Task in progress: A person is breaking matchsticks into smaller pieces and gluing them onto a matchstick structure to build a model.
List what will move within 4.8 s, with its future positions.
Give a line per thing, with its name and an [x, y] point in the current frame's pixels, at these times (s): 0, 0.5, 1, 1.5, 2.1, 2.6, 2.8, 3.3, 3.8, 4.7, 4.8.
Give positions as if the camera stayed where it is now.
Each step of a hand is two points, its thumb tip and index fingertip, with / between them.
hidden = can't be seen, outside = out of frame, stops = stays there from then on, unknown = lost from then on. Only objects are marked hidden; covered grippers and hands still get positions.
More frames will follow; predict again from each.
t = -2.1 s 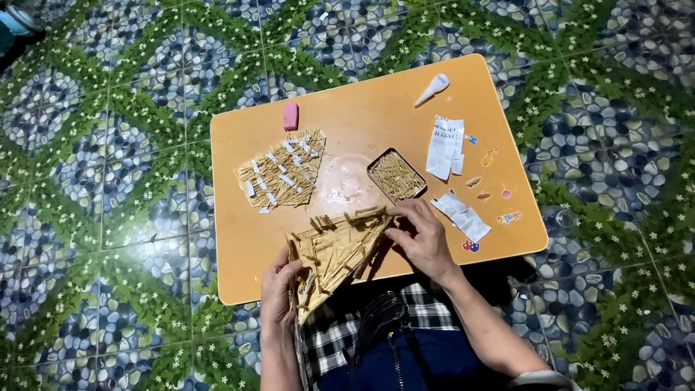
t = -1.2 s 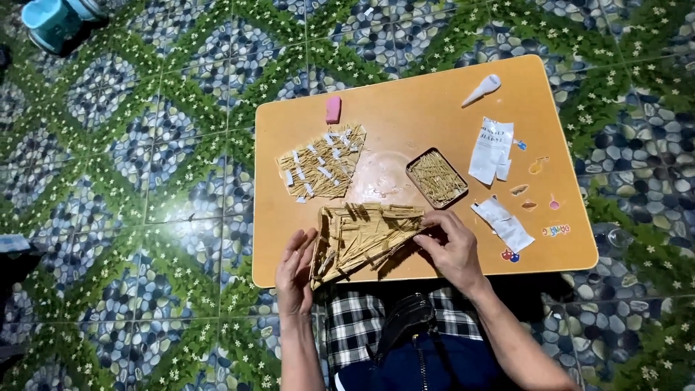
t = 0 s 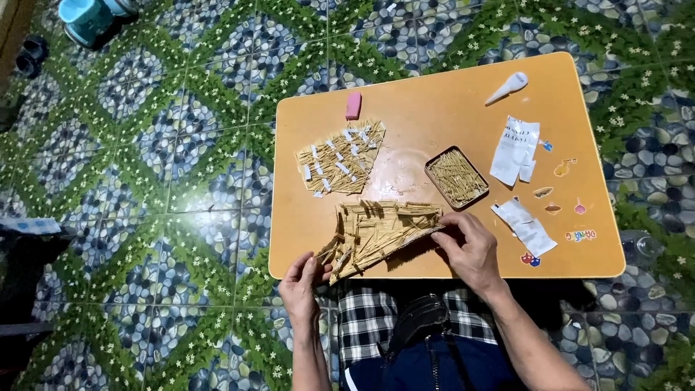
matchstick model structure: [378, 232] [379, 232] [379, 232] [376, 233] [373, 234] [373, 235] [372, 236] [387, 227] [390, 228] [386, 222] [387, 222]
left hand: [312, 262]/[312, 254] [311, 260]/[310, 253] [307, 259]/[319, 264] [317, 264]/[321, 258] [320, 266]/[324, 262] [319, 265]/[326, 264] [319, 264]/[328, 267] [314, 262]/[325, 266] [314, 264]/[324, 264] [322, 271]/[322, 258] [321, 271]/[322, 258]
right hand: [436, 237]/[441, 223] [436, 238]/[442, 222] [436, 239]/[442, 223] [434, 237]/[441, 221] [383, 210]/[384, 202] [371, 199]/[376, 204] [370, 203]/[373, 199] [339, 248]/[344, 251] [332, 251]/[335, 253] [341, 254]/[340, 255] [341, 251]/[343, 253]

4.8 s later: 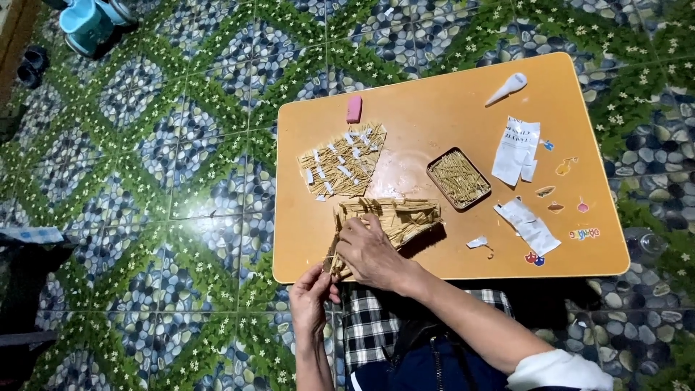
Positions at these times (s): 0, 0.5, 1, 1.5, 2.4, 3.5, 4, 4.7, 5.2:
matchstick model structure: [390, 225] [392, 226] [391, 226] [391, 226] [381, 229] [377, 238] stops
matchstick panel with white paper strips: [343, 163] [343, 163] [343, 163] [343, 163] [343, 163] [343, 170] [338, 179] [332, 169] [336, 184]
left hand: [325, 275]/[325, 262] [326, 276]/[320, 254] [329, 281]/[326, 273] [330, 281]/[327, 267] [321, 283]/[320, 273] [296, 181]/[294, 183] [299, 168]/[297, 170] [293, 159]/[291, 164] [289, 178]/[288, 178]
right hand: [344, 255]/[346, 257] [343, 249]/[348, 255] [343, 246]/[342, 249] [338, 246]/[344, 248] [439, 234]/[439, 235] [383, 147]/[388, 150] [367, 149]/[371, 149] [364, 140]/[371, 139] [374, 149]/[380, 151]

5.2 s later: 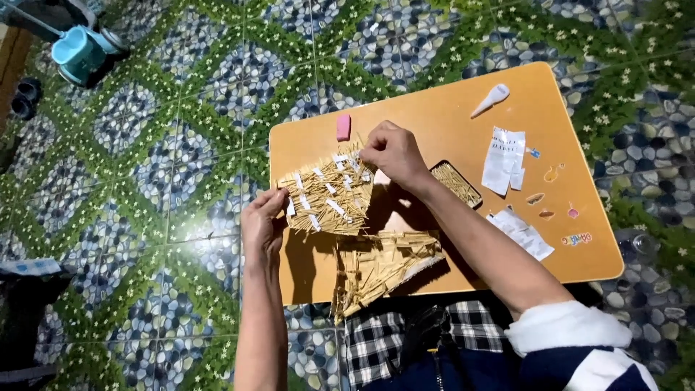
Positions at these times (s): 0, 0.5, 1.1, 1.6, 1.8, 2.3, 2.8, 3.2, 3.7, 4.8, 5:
matchstick model structure: [380, 265] [380, 265] [380, 265] [420, 258] [408, 241] [387, 215] [386, 198] stops
matchstick panel with white paper strips: [328, 195] [357, 247] [366, 263] [366, 260] [357, 254] [339, 233] [337, 220] stops
single matchstick: hidden hidden hidden [434, 241] [423, 231] [401, 209] [397, 241] [381, 240] [385, 251] [383, 238] [384, 239]
left hand: [282, 191]/[280, 191] [302, 255]/[305, 250] [308, 278]/[311, 270] [303, 303]/[308, 298] [300, 295]/[306, 289] [292, 274]/[297, 269] [279, 282]/[279, 272] [323, 288]/[325, 281] [340, 285]/[341, 276] [367, 271]/[371, 260] [365, 268]/[370, 260]
right hand: [364, 158]/[370, 160] [399, 210]/[411, 216] [437, 236]/[444, 241] [432, 264]/[433, 271] [420, 247]/[420, 255] [398, 224]/[399, 231] [394, 253]/[396, 252] [382, 247]/[387, 247] [397, 255]/[405, 255] [388, 250]/[386, 254] [390, 252]/[391, 258]

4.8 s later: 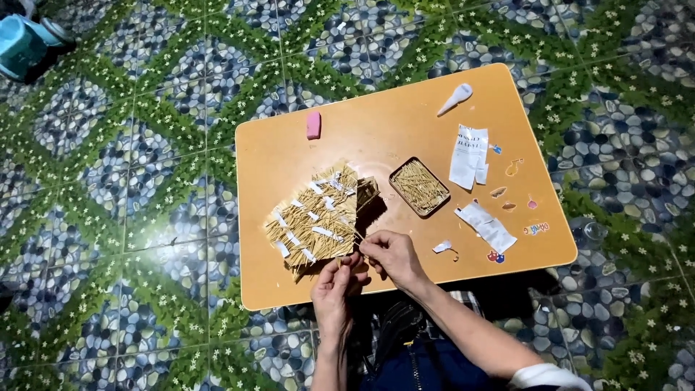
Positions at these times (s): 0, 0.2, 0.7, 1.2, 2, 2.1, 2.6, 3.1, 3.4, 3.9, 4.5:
single matchstick: [358, 236] [359, 237] [359, 236] [366, 244] [376, 257] [381, 261] [381, 261] [379, 268] [377, 272] [387, 274] [389, 265]
left hand: [344, 269]/[348, 259] [343, 267]/[347, 258] [342, 267]/[347, 258] [342, 270]/[347, 261] [379, 268]/[379, 266] [379, 269]/[380, 266] [378, 272]/[379, 269] [371, 284]/[373, 277] [376, 284]/[378, 277] [386, 286]/[387, 280] [383, 284]/[382, 280]
right hand: [364, 248]/[363, 251] [366, 249]/[367, 255] [364, 248]/[364, 248] [357, 239]/[365, 247] [380, 255]/[378, 249] [385, 250]/[384, 245] [388, 251]/[387, 246] [377, 264]/[372, 266] [383, 266]/[379, 266] [391, 267]/[384, 267] [390, 268]/[385, 268]

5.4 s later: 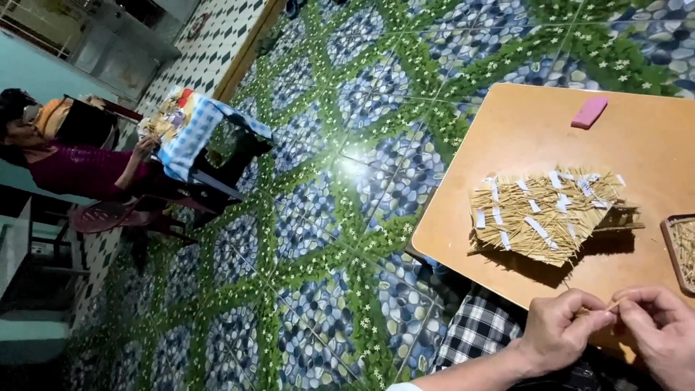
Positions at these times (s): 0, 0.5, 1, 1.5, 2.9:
left hand: [607, 313]/[603, 311] [600, 314]/[598, 315] [605, 316]/[602, 314] [598, 305]/[593, 304] [589, 311]/[589, 310]
right hand: [627, 305]/[622, 299] [624, 311]/[620, 303] [623, 312]/[617, 308] [614, 311]/[614, 308] [605, 315]/[601, 312]

